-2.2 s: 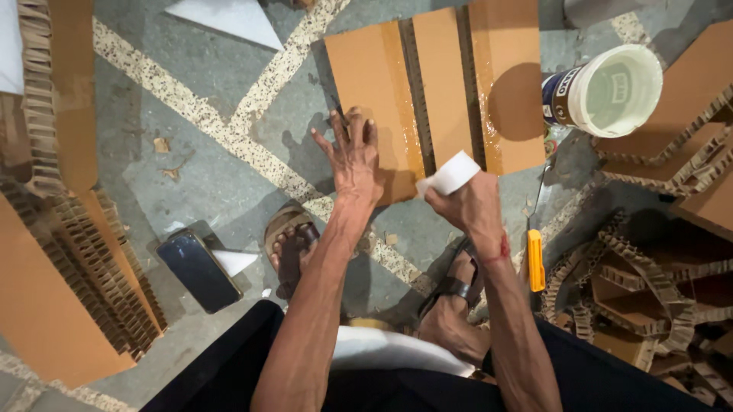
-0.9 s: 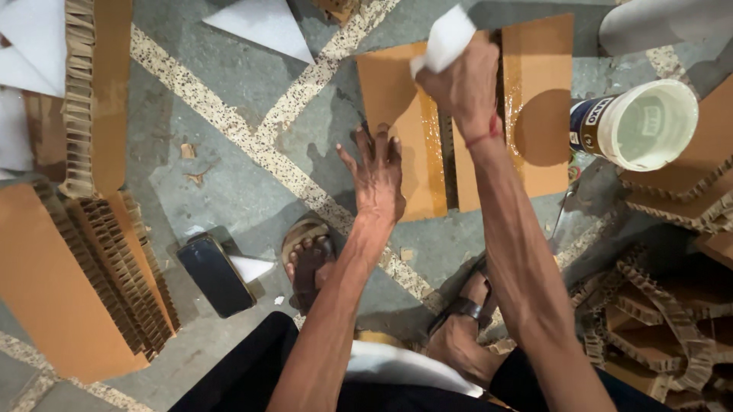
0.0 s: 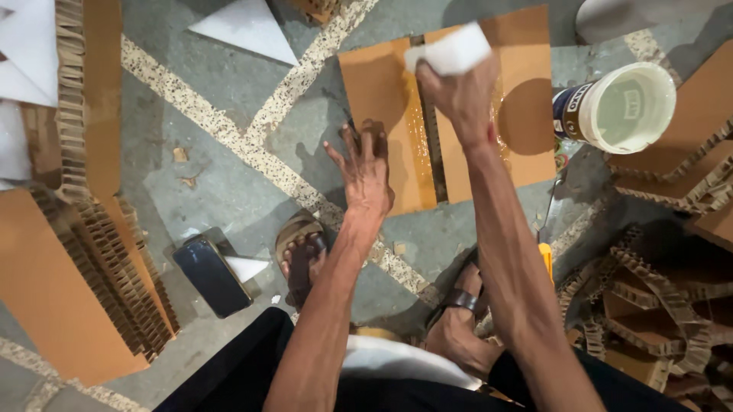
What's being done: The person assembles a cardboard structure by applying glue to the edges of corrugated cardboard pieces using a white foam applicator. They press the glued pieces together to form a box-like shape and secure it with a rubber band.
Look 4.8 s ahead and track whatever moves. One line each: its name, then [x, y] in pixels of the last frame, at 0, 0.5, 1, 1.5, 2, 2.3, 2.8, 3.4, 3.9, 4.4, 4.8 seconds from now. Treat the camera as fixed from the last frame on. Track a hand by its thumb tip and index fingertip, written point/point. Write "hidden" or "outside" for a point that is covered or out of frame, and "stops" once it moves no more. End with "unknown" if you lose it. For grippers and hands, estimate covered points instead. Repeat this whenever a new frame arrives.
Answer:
white foam applicator: [449, 51] [451, 150] [511, 204] [628, 190] [624, 181] [613, 179] stops
left hand: [379, 184]/[378, 136] [383, 193]/[381, 136] [383, 194]/[381, 139] [389, 194]/[381, 137] [388, 191]/[382, 136] [388, 187]/[357, 141] [388, 190]/[359, 159] [388, 185]/[362, 157] [401, 169]/[374, 152] [450, 150]/[404, 105] [457, 151]/[432, 98]
right hand: [417, 62]/[428, 55] [428, 162]/[442, 155] [484, 218]/[486, 208] [628, 189]/[614, 177] [582, 179]/[568, 174] [531, 163]/[556, 154] [497, 175]/[534, 159] [494, 127]/[529, 69] [489, 127]/[523, 69] [490, 129]/[526, 70] [484, 127]/[517, 70]

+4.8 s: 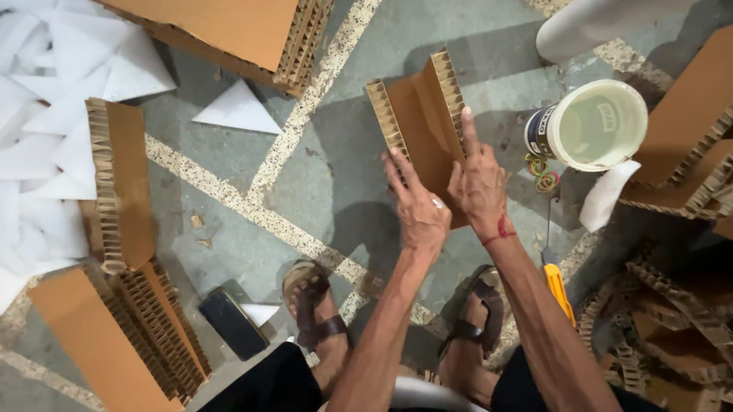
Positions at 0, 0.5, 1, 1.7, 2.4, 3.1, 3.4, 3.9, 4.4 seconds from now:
three-panel honeycomb cardboard piece: [424, 149] [432, 159] [440, 182] [438, 195] [442, 186] [442, 197] [443, 194] [443, 197] [447, 188]
left hand: [430, 191]/[390, 149] [431, 196]/[398, 149] [414, 215]/[408, 163] [432, 188]/[409, 152] [429, 170]/[430, 129] [459, 233]/[412, 178] [469, 223]/[417, 172] [488, 234]/[415, 172] [466, 227]/[418, 169]
right hand: [457, 163]/[471, 109] [460, 179]/[484, 125] [452, 213]/[490, 170] [453, 180]/[490, 150] [454, 165]/[484, 128] [458, 159]/[483, 129] [447, 153]/[484, 123] [454, 80]/[495, 36] [391, 66]/[423, 17]

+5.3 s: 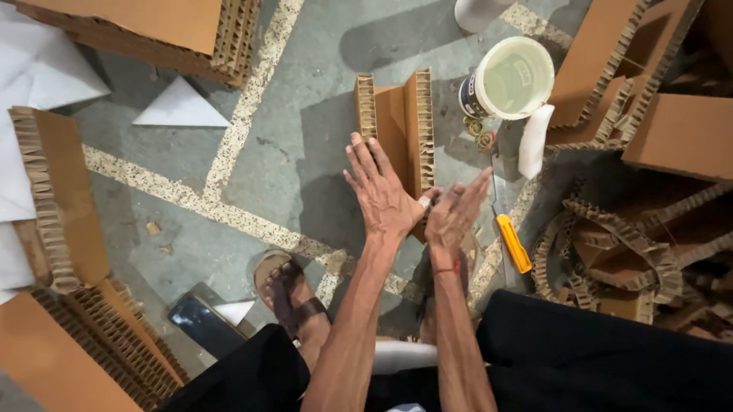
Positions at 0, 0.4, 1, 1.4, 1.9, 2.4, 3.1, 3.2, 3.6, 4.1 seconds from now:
three-panel honeycomb cardboard piece: [395, 154] [396, 148] [396, 140] [398, 137] [398, 139] [398, 138] [398, 136] [396, 125] [406, 110] [405, 131]
left hand: [441, 188]/[367, 140] [446, 175]/[365, 131] [443, 171]/[364, 111] [441, 168]/[366, 108] [441, 170]/[367, 110] [440, 168]/[364, 109] [436, 166]/[373, 95] [441, 154]/[365, 90] [320, 162]/[348, 128] [335, 152]/[344, 145]
right hand: [455, 183]/[486, 169] [447, 173]/[424, 189] [361, 229]/[377, 197] [420, 227]/[419, 233] [492, 145]/[493, 145] [492, 152]/[497, 150] [436, 102]/[431, 101] [441, 101]/[437, 98] [481, 142]/[475, 132] [461, 173]/[447, 164]

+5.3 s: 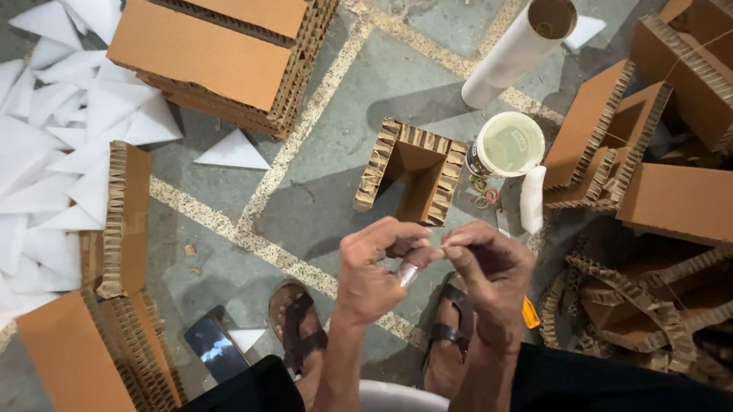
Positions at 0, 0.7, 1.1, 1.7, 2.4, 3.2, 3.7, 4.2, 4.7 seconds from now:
three-panel honeycomb cardboard piece: [412, 172] [412, 172] [412, 172] [412, 172] [412, 187] [387, 203] [374, 199] stops
thin rubber band: [438, 248] [388, 217] [395, 204] [392, 228] [388, 219] [384, 212] [381, 215] [383, 211] [379, 206]
left hand: [437, 250]/[430, 231] [301, 184]/[347, 99] [336, 191]/[366, 93] [343, 207]/[369, 124] [350, 199]/[363, 163] [334, 199]/[345, 192] [370, 210]/[334, 187] [375, 219]/[334, 188] [371, 217]/[336, 186]
right hand: [448, 244]/[454, 240] [446, 238]/[469, 140] [456, 219]/[468, 136] [433, 240]/[442, 161] [411, 230]/[417, 207] [402, 203]/[415, 201] [389, 224]/[411, 199] [433, 192]/[432, 187] [398, 202]/[399, 198]

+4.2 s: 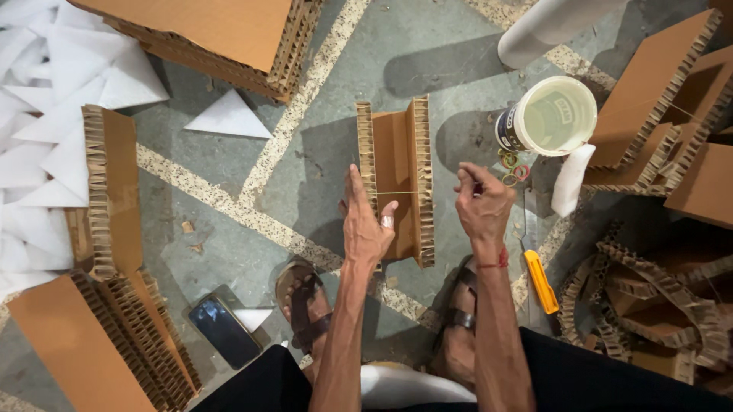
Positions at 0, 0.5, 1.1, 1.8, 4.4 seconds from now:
left hand: [395, 202]/[349, 168] [390, 200]/[351, 165] [390, 199]/[351, 166] [390, 199]/[352, 165] [445, 207]/[376, 148]
right hand: [463, 173]/[462, 165] [422, 186]/[423, 181] [439, 188]/[440, 180] [414, 198]/[442, 166] outside

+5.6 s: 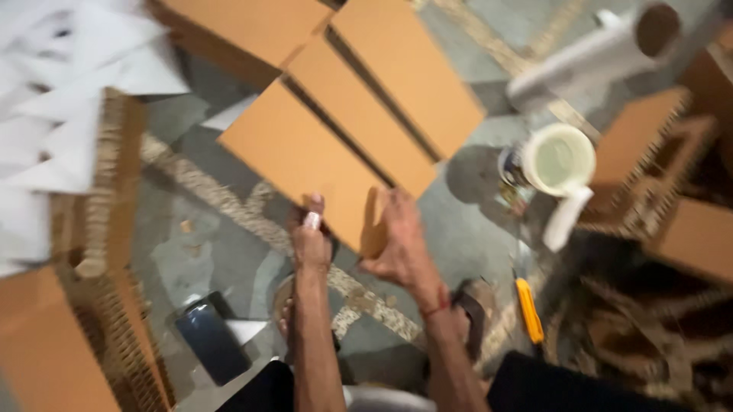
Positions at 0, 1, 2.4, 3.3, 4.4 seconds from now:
white foam applicator: [566, 219] [608, 193] [593, 178] [492, 231] [455, 174]
three-panel honeycomb cardboard piece: [357, 114] [372, 184] [383, 188] [397, 167] [402, 172]
left hand: [315, 193]/[317, 187] [317, 199]/[302, 180] [305, 197]/[308, 205] [329, 179]/[344, 186] [341, 183]/[352, 191]
right hand: [360, 267]/[387, 191] [580, 197]/[614, 190] [591, 176]/[584, 178] [468, 241]/[480, 227] [427, 174]/[429, 161]

